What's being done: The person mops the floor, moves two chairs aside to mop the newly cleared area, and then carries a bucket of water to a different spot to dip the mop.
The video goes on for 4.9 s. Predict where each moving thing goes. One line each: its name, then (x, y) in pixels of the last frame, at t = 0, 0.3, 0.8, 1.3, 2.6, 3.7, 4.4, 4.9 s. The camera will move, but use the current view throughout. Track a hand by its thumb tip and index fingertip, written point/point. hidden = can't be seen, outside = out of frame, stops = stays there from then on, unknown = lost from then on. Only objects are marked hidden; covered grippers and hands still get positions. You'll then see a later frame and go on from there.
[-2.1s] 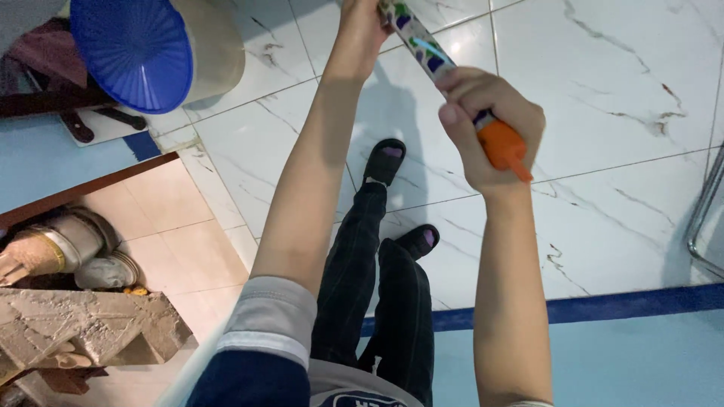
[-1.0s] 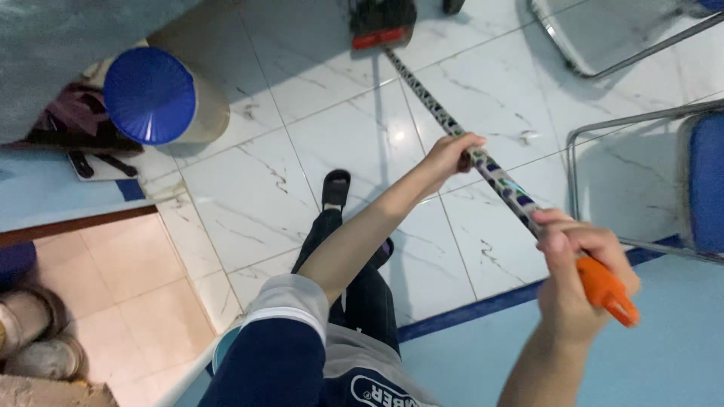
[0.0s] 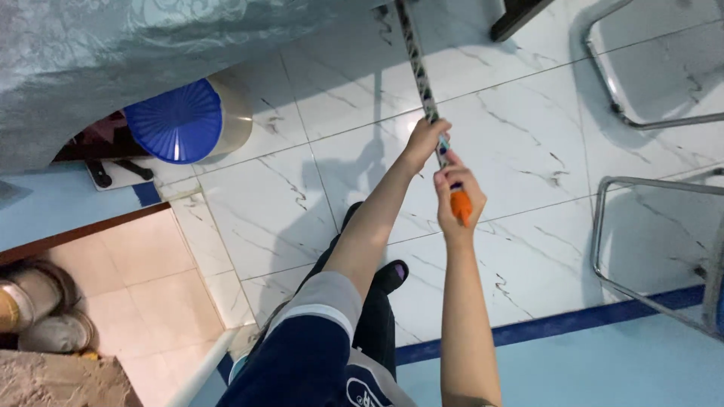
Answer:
string mop with patterned handle and orange tip: (431, 115) (419, 69) (415, 83) (361, 120) (469, 110) (481, 104) (501, 133) (457, 98)
left hand: (448, 124)/(448, 131) (442, 79)/(443, 86) (440, 75)/(449, 82) (386, 111)/(388, 114) (493, 118)/(492, 131) (502, 111)/(498, 123) (520, 137)/(521, 148) (467, 95)/(468, 103)
right hand: (440, 175)/(443, 184) (432, 125)/(440, 133) (440, 132)/(453, 137) (406, 155)/(421, 157) (509, 176)/(515, 186) (532, 171)/(532, 182) (571, 202)/(568, 217) (473, 164)/(490, 165)

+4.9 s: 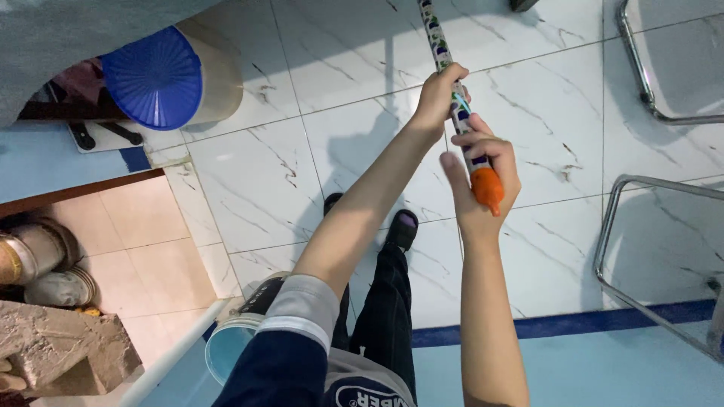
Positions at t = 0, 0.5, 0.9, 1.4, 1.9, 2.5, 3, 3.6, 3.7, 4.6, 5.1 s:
string mop with patterned handle and orange tip: (446, 68) (434, 84) (440, 87) (429, 104) (452, 65) (520, 96) (575, 119) (420, 51) (411, 46) (557, 185) (439, 133)
left hand: (464, 66)/(465, 76) (448, 78)/(449, 86) (457, 83)/(455, 89) (444, 106)/(441, 120) (460, 82)/(453, 94) (527, 111)/(520, 120) (597, 123)/(588, 133) (438, 54)/(439, 68) (428, 48)/(431, 62) (581, 179)/(582, 190) (476, 129)/(484, 138)
right hand: (450, 151)/(470, 154) (457, 215)/(476, 195) (471, 212)/(469, 192) (406, 170)/(440, 142) (455, 135)/(460, 146) (511, 174)/(515, 180) (614, 208)/(613, 220) (411, 116)/(416, 126) (400, 111)/(404, 121) (587, 294)/(598, 313) (453, 223)/(474, 239)

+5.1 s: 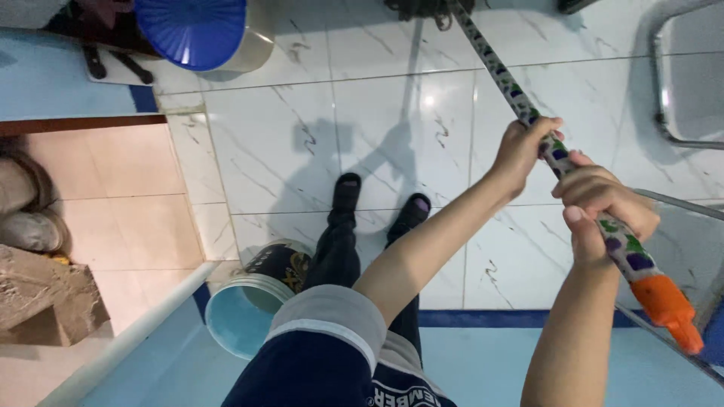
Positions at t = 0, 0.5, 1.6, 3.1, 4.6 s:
string mop with patterned handle and orange tip: (529, 118) (370, 65) (451, 343) outside (461, 390)
left hand: (551, 121)/(552, 131) (379, 63)/(383, 70) (469, 369)/(461, 365) outside outside
right hand: (559, 200)/(572, 218) (358, 125)/(373, 138) outside outside outside

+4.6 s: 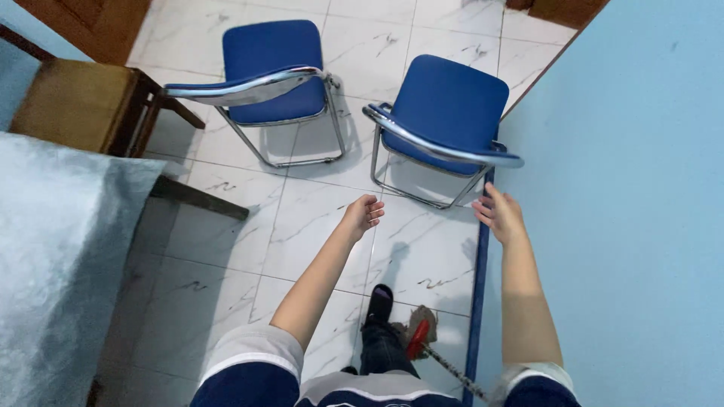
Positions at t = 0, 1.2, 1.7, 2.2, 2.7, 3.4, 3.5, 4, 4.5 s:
blue folding chair with chrome frame: (443, 124) (422, 179) (344, 240) (251, 302) (166, 381) (116, 405) (121, 404) outside outside
left hand: (372, 197)/(377, 199) (361, 200)/(361, 206) (274, 294)/(276, 304) outside outside outside outside outside (194, 279)/(200, 279)
right hand: (486, 186)/(493, 190) (480, 234)/(474, 239) (401, 294)/(401, 298) (295, 345)/(304, 344) (180, 393)/(194, 384) outside/(87, 390) outside/(85, 392) (175, 376)/(193, 364) (292, 214)/(302, 207)

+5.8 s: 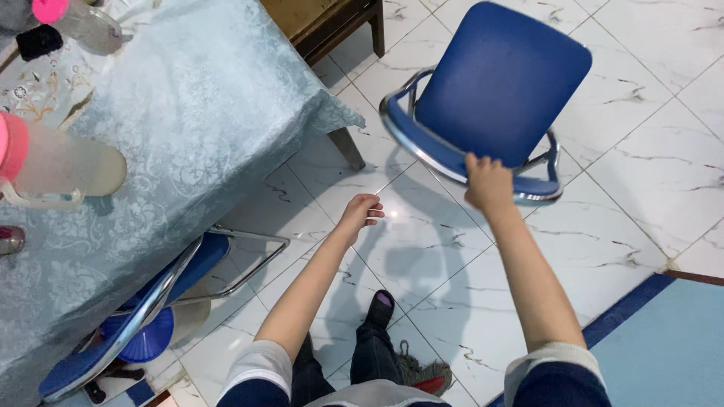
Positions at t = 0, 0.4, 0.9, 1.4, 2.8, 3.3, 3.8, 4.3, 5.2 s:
blue folding chair with chrome frame: (492, 102) (471, 151) (440, 211) (376, 242) (268, 264) (259, 251) (262, 213) (269, 192) (267, 187)
left hand: (375, 199)/(377, 199) (370, 187)/(376, 192) (363, 224)/(364, 229) (329, 289)/(332, 295) (240, 343)/(246, 353) (228, 333)/(238, 339) (222, 268)/(234, 272) (208, 239)/(224, 243) (320, 344)/(322, 341)
right hand: (476, 184)/(474, 161) (455, 240)/(448, 220) (433, 316)/(435, 290) (425, 332)/(452, 332) (320, 327)/(330, 318) (312, 294)/(323, 284) (290, 224)/(301, 211) (284, 186)/(309, 172) outside

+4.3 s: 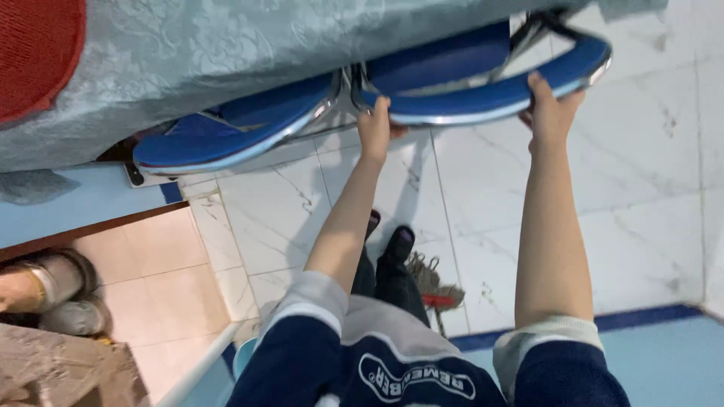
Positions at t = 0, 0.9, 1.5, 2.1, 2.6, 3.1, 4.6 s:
string mop with patterned handle and orange tip: (439, 317) (439, 317) outside outside outside outside (578, 349)
blue folding chair with chrome frame: (452, 70) (440, 62) stops
left hand: (385, 97)/(393, 110) (429, 260)/(425, 256) outside outside outside outside (570, 337)/(559, 333)
right hand: (530, 79)/(563, 76) outside outside outside outside outside outside

